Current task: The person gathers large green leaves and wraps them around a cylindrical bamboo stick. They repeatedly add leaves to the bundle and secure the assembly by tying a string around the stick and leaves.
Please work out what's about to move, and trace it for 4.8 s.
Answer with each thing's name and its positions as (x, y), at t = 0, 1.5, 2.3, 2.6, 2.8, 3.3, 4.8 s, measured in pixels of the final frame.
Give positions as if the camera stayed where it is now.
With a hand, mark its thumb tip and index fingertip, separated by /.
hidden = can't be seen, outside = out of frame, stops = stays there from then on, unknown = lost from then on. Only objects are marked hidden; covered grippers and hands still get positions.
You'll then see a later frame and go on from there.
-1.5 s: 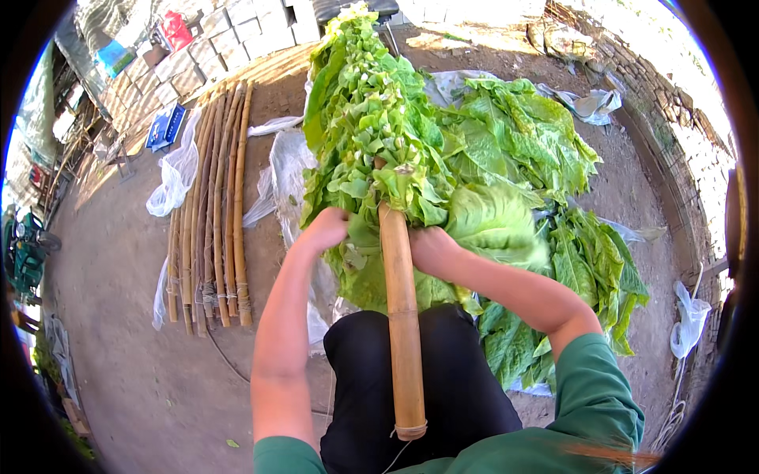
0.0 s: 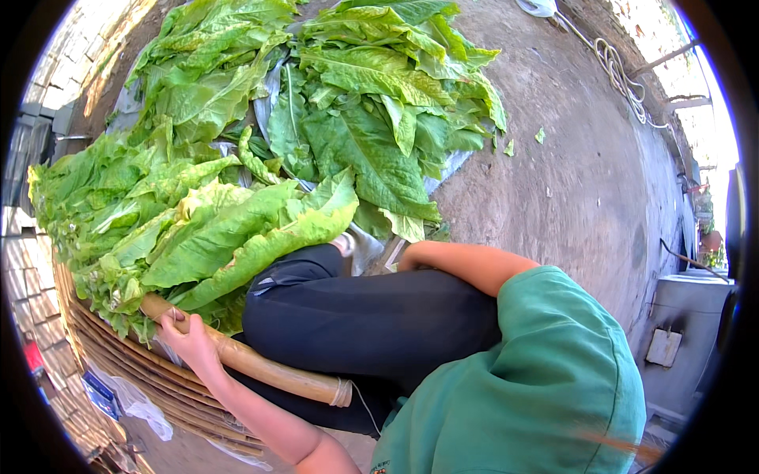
bamboo stick with tied leaves: (160, 310) (173, 312) (177, 313) (179, 313) (180, 314) (177, 298) (170, 285)
thin white string: (366, 409) hidden hidden hidden hidden (399, 359) (347, 413)
bunch of yellow-green leaves: (379, 65) (379, 65) (380, 62) (388, 48) (392, 49) (386, 141) (355, 157)
left hand: (192, 319)/(183, 315) (202, 320)/(188, 321) (215, 332)/(203, 333) (218, 332)/(204, 331) (218, 331)/(200, 326) (215, 318)/(201, 316) (208, 299)/(203, 313)
right hand: (391, 275)/(397, 279) (440, 105)/(441, 64) (424, 56)/(416, 30) (425, 52)/(413, 25) (452, 69)/(445, 39) (434, 168)/(433, 134) (356, 141)/(342, 122)

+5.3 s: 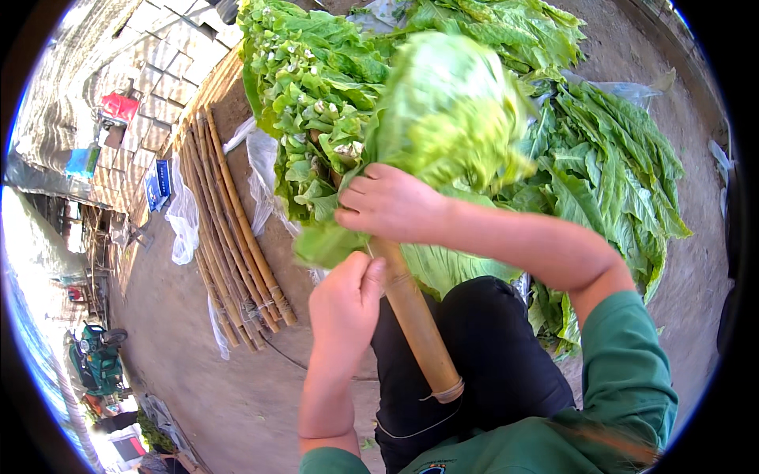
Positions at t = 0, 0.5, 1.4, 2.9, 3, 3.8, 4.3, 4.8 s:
bamboo stick with tied leaves: (374, 231) (364, 213) (334, 238) (392, 228) (386, 245) (372, 232) (372, 232) (397, 230)
thin white string: (409, 435) (401, 433) (436, 429) (467, 441) (463, 446) (444, 443) stops
bunch of yellow-green leaves: (445, 118) (430, 229) (479, 198) stops
crinkled light green leaves: hidden hidden (564, 247) (528, 223) (509, 244) (465, 235) (459, 235) (444, 255)
left hand: (376, 264)/(367, 276) (342, 219)/(352, 215) (339, 223)/(330, 213) (422, 240)/(392, 218) (433, 247)/(398, 226) (332, 249)/(339, 250) (344, 237)/(351, 241) (392, 218)/(386, 224)
right hand: (367, 221)/(352, 213) (411, 206)/(407, 177) (512, 229)/(517, 212) (508, 230)/(494, 201) (460, 251)/(436, 228) (474, 276)/(465, 264) (426, 243)/(412, 235) (375, 229)/(378, 221)

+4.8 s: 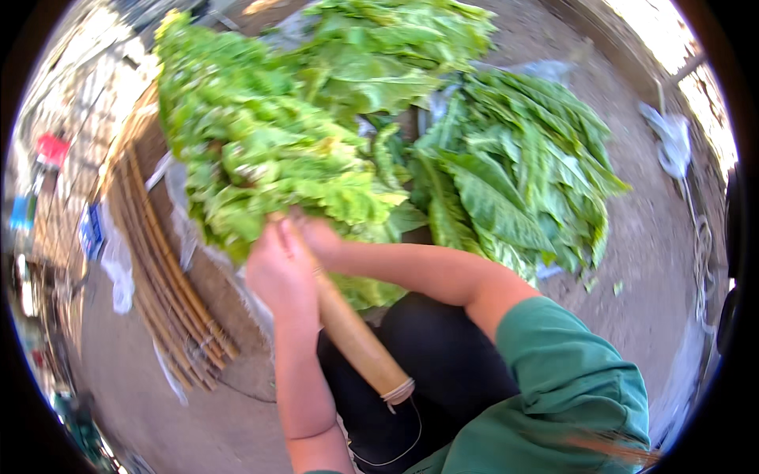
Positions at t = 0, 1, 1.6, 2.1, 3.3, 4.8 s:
bamboo stick with tied leaves: (291, 231) (277, 224) (275, 231) (277, 229) (282, 246) (282, 246)
thin white string: (406, 451) hidden hidden (443, 403) (412, 454) hidden
mottled green leaves: hidden (483, 230) (480, 228) (470, 251) (365, 254) (335, 268)
left hand: (286, 221)/(283, 230) (276, 228)/(273, 233) (272, 233)/(271, 237) (277, 226)/(273, 230) (241, 274)/(249, 277) (249, 242)/(241, 236)
right hand: (281, 242)/(285, 234) (457, 152)/(462, 147) (451, 179)/(455, 175) (453, 204)/(458, 193) (323, 239)/(318, 218) (437, 244)/(454, 215)

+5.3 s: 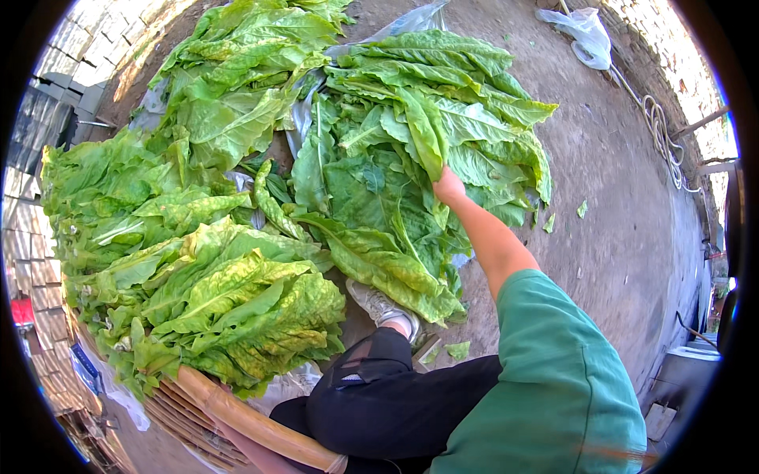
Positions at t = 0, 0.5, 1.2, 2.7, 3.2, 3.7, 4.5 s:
bamboo stick with tied leaves: (190, 378) (190, 378) (190, 378) (190, 378) (190, 378) (193, 379) (213, 396)
thin white string: hidden (399, 470) hidden outside outside outside hidden
long narrow green leaves: (425, 133) (423, 249) (379, 242) (373, 283) (292, 306) (322, 247) (305, 337)
left hand: (182, 355)/(177, 350) (189, 373)/(183, 368) (185, 369)/(180, 363) (196, 372)/(201, 365) (237, 412)/(250, 412) (169, 382)/(183, 381) (195, 364)/(196, 370)
right hand: (431, 185)/(441, 169) (465, 324)/(472, 315) (332, 222)/(324, 209) (330, 312)/(326, 296) (231, 377)/(226, 372) (246, 369)/(231, 358) (437, 213)/(438, 168)

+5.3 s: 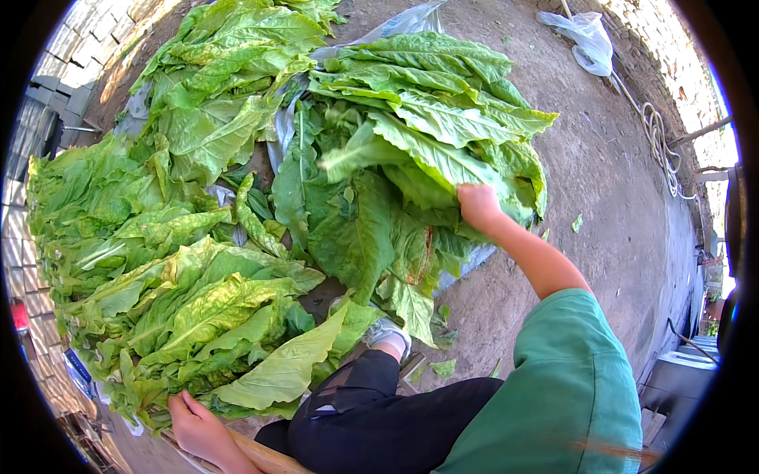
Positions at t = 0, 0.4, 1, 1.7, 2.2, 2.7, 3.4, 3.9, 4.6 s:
bamboo stick with tied leaves: (202, 421) (201, 420) (205, 421) (207, 432) (187, 384) (175, 381) (171, 397) (187, 425) (187, 425)
large pale-veined green leaves: (439, 164) (445, 238) (436, 291) (494, 253) (444, 228) (296, 296) (245, 401) (162, 339) (259, 346)
left hand: (182, 393)/(183, 399) (182, 389)/(184, 395) (182, 390)/(185, 395) (181, 391)/(183, 397) (210, 378)/(210, 379) (201, 368)/(192, 376) (192, 400)/(179, 387) (199, 443)/(196, 437) (186, 411)/(178, 402)
right hand: (468, 204)/(464, 200) (453, 324)/(440, 304) (416, 222)/(425, 210) (406, 244)/(401, 241) (429, 194)/(415, 185) (280, 244)/(272, 207) (221, 388)/(195, 381) (196, 400)/(185, 402) (283, 365)/(273, 314)

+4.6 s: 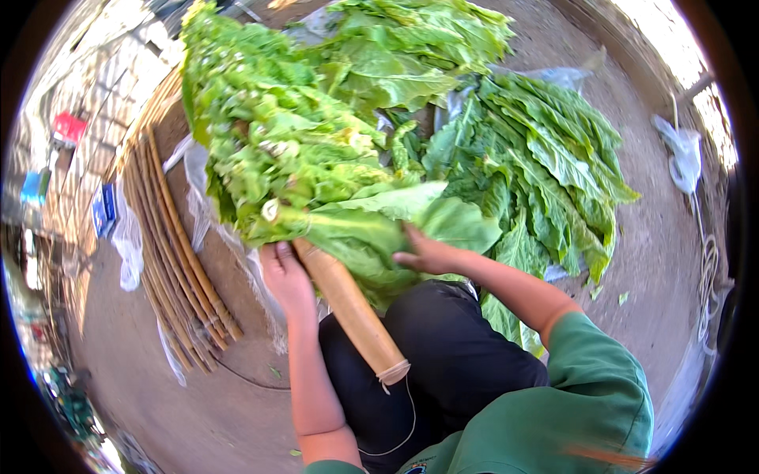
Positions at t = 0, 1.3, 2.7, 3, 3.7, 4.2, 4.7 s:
thin white string: (403, 441) (397, 437) (408, 436) (411, 435) (405, 440) (414, 431) (427, 414)
broad green leaves: (516, 284) (519, 282) (450, 249) (372, 262) (407, 242) (400, 238) (420, 239)
wrinkled green leaf: hidden hidden (511, 276) (511, 276) (511, 276) (511, 276) (497, 298)
left hand: (281, 244)/(277, 234) (253, 239)/(247, 239) (272, 246)/(284, 251) (321, 284)/(330, 288) (301, 241)/(305, 245) (310, 232)/(300, 233) (299, 239)/(292, 247)
right hand: (394, 259)/(403, 218) (504, 236)/(514, 229) (414, 263)/(398, 248) (333, 258)/(329, 252) (322, 263)/(317, 244) (417, 259)/(414, 252) (495, 234)/(503, 226)

